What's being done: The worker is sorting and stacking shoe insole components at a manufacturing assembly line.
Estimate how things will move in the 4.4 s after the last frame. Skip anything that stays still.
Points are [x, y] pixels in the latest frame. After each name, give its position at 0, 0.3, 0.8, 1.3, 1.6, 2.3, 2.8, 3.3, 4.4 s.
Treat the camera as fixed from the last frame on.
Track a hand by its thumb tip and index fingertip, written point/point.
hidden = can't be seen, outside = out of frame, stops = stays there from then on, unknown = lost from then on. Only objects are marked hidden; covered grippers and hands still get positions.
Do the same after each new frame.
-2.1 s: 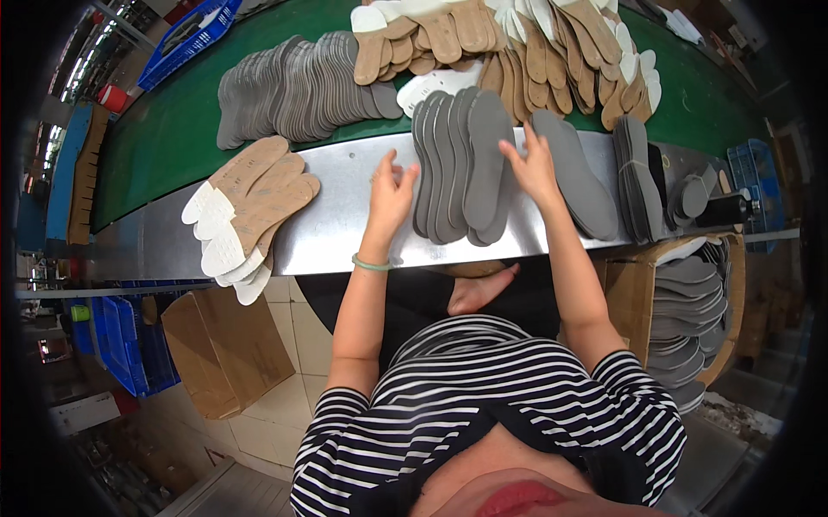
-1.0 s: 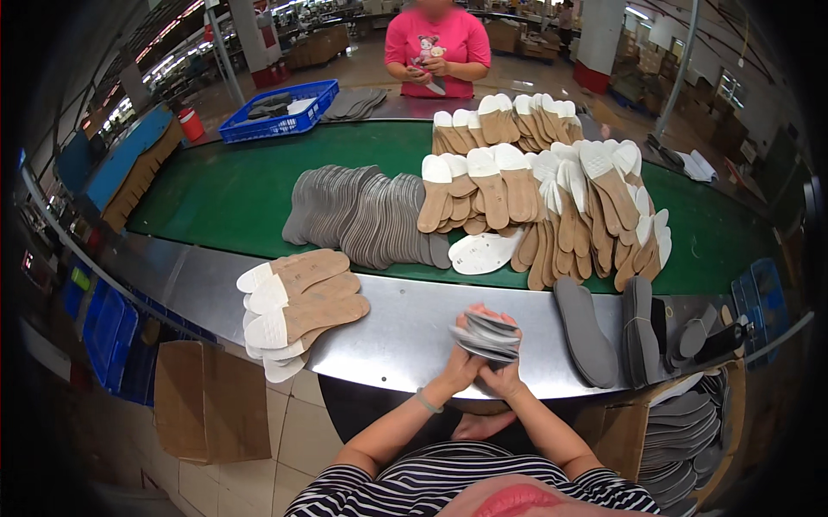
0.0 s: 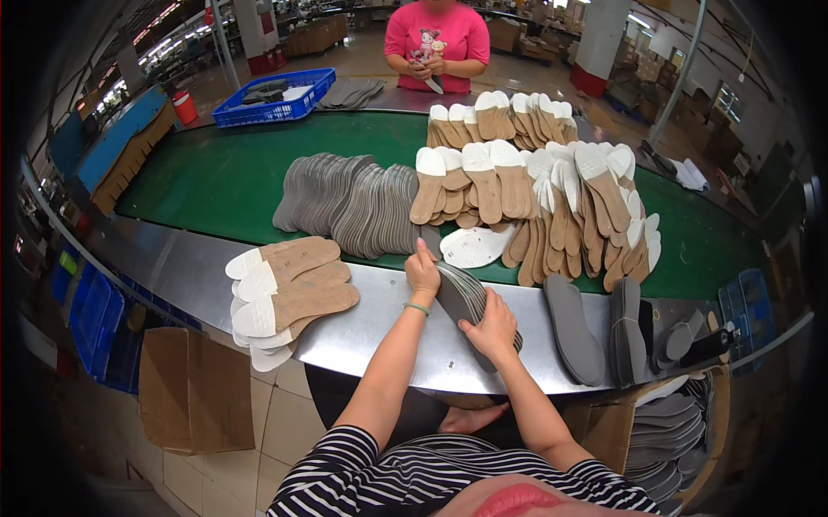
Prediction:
stack of grey insoles: [471, 308] [459, 299] [499, 303] [499, 298] [420, 237] [292, 169] stops
left hand: [419, 240]/[434, 262] [379, 253]/[416, 261] [464, 316]/[476, 318] [487, 359]/[470, 310] [429, 300]/[397, 267] [292, 193]/[262, 194] [360, 265]/[342, 244] [362, 307]/[345, 278] [350, 292]/[327, 280]
right hand: [464, 323]/[488, 291] [467, 328]/[494, 294] [468, 332]/[508, 308] [492, 321]/[497, 297] [463, 292]/[457, 289] [450, 308]/[454, 315] [482, 302]/[483, 301] [554, 305]/[571, 290] [569, 312]/[575, 298]

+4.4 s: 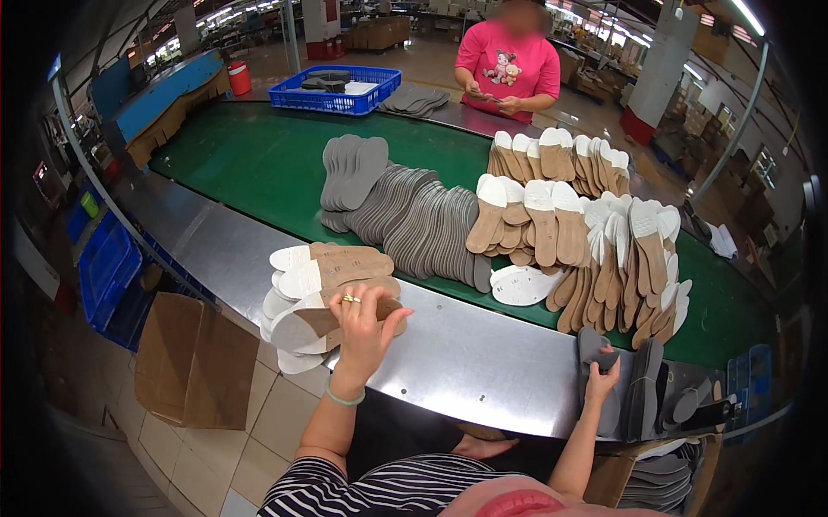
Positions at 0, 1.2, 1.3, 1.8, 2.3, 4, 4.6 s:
tan insole board with white toe: [331, 318] [473, 370] [474, 371] [473, 369] [471, 370] hidden hidden
grey insole: [596, 364] [599, 374] [595, 376] [608, 383] [604, 427] [510, 400] [509, 400]
left hand: [407, 314]/[387, 298] [473, 323]/[468, 316] [474, 324]/[470, 315] [474, 322]/[469, 314] [470, 320]/[465, 311] [484, 337]/[523, 354] [506, 352]/[521, 354]
right hand: [595, 363]/[604, 351] [609, 359]/[624, 346] [602, 361]/[612, 346] [606, 367]/[604, 355] [604, 423]/[602, 411] [517, 370]/[507, 374] [516, 369]/[508, 375]

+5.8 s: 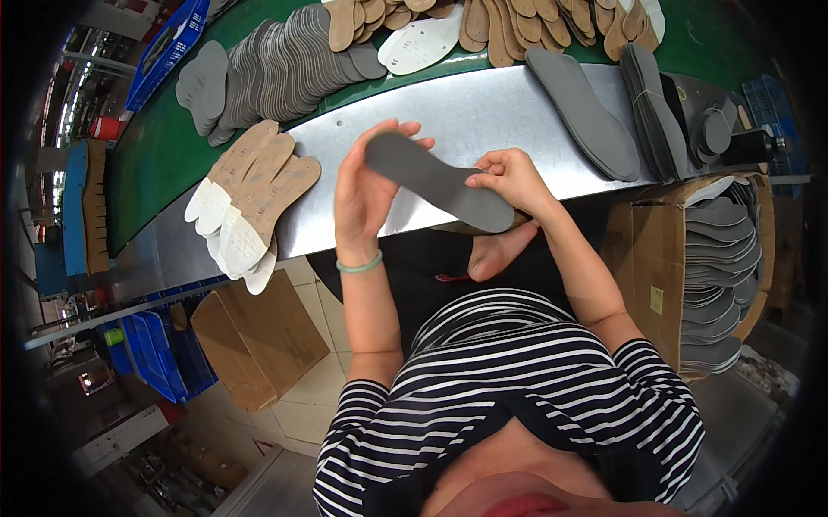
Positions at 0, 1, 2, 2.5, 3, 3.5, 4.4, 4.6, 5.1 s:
grey insole: [440, 182] [448, 190] [435, 147] [415, 104] stops
tan insole board with white toe: [268, 211] [268, 211] [268, 211] [268, 211] [269, 234] [467, 158] hidden hidden hidden
grey insole: [583, 114] [583, 114] [574, 107] [559, 83] [645, 119] [582, 181] [477, 176] stops
left hand: [345, 144]/[392, 126] [430, 171]/[423, 142] [419, 128]/[414, 113] [374, 125]/[350, 99] [309, 193]/[294, 154] [436, 111]/[435, 99] [398, 115]/[460, 106] [402, 116]/[462, 107] [405, 119]/[460, 107]
right hand: [470, 183]/[475, 176] [462, 151]/[473, 133] [559, 98]/[576, 83] [572, 95]/[578, 93] [641, 136]/[642, 126] [584, 148]/[584, 140] [471, 144]/[469, 159] stops

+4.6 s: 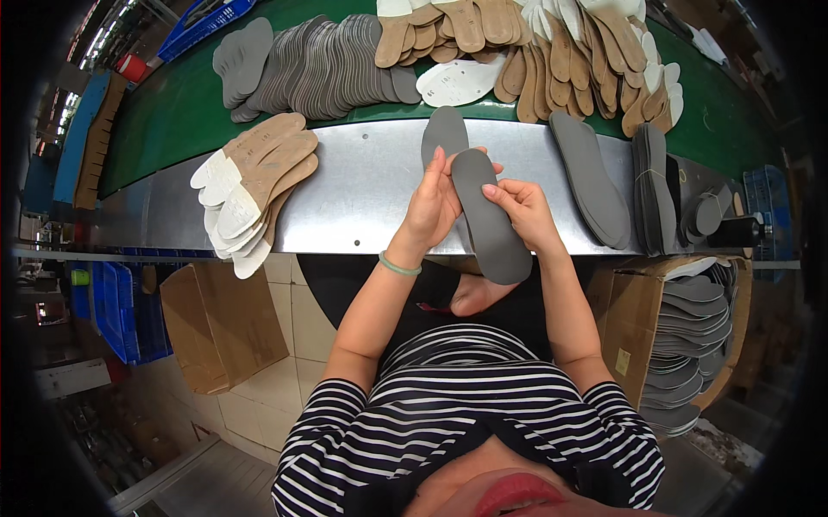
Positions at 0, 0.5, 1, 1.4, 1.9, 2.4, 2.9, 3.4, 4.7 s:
grey insole: [489, 217] [490, 218] [479, 218] [472, 217] [469, 220] [486, 253] [474, 230] [476, 248] [477, 228]
left hand: [434, 146]/[487, 152] [435, 150]/[485, 152] [445, 153]/[468, 151] [418, 151]/[441, 147] [411, 160]/[436, 152] [470, 234]/[483, 189] [467, 212]/[470, 192] [475, 224]/[478, 199] [473, 208]/[478, 188]
right hand: [486, 187]/[481, 203] [487, 188]/[484, 206] [482, 206]/[478, 201] [493, 230]/[494, 216] [488, 231]/[489, 224] [488, 238]/[484, 219] [500, 205]/[506, 196] [491, 218]/[497, 201] [487, 196]/[521, 167]

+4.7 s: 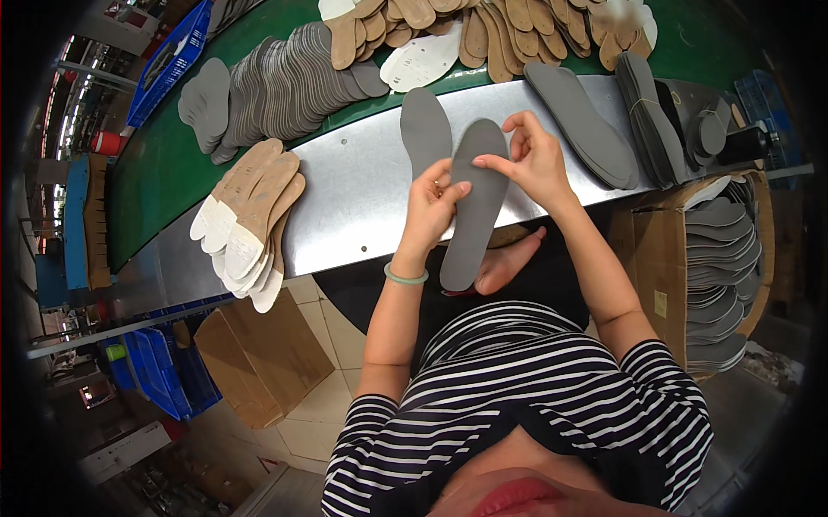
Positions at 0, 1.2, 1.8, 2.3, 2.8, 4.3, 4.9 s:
grey insole: [476, 204] [450, 177] [409, 146] stops
grey insole: [581, 125] [588, 117] [573, 113] [642, 131] hidden [482, 195] [479, 194]
left hand: [468, 183]/[468, 162] [425, 138]/[425, 138] [305, 190]/[288, 168] [314, 185]/[310, 166] [322, 159]/[305, 136] [394, 141]/[457, 127] [392, 142]/[458, 127]
right hand: [479, 168]/[506, 129] [531, 104]/[542, 104] [558, 110]/[567, 102] [658, 147]/[650, 132] unknown

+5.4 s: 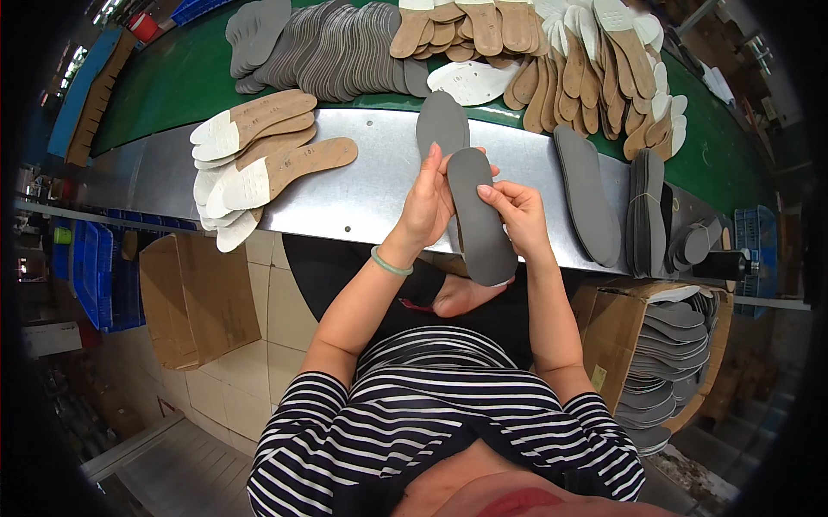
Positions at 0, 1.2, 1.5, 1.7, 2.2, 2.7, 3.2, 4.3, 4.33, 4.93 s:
grey insole: [480, 217] [457, 216] [462, 223] [475, 245] [470, 236] [473, 238] [444, 126] stops
tan insole board with white toe: [287, 169] [287, 169] [287, 169] [287, 169] [287, 169] [287, 169] [287, 169] [463, 210] [463, 210] [463, 202]
grey insole: [587, 195] [587, 195] [587, 195] [587, 195] [587, 195] [587, 195] [590, 181] [583, 177] [585, 179] [691, 262]
left hand: [433, 145]/[484, 154] [415, 145]/[440, 141] [433, 156]/[430, 135] [467, 224]/[483, 183] [462, 214]/[466, 192] [462, 217]/[462, 195] [416, 132]/[403, 106] [423, 153]/[417, 151] [425, 155]/[419, 153] [435, 154]/[434, 153]
right hand: [483, 188]/[476, 199] [482, 232]/[484, 227] [489, 234]/[490, 232] [493, 230]/[494, 223] [496, 216]/[505, 209] [486, 206]/[502, 188] [562, 170]/[575, 163] [571, 175]/[580, 172] [572, 175]/[581, 172] [691, 250]/[704, 236]

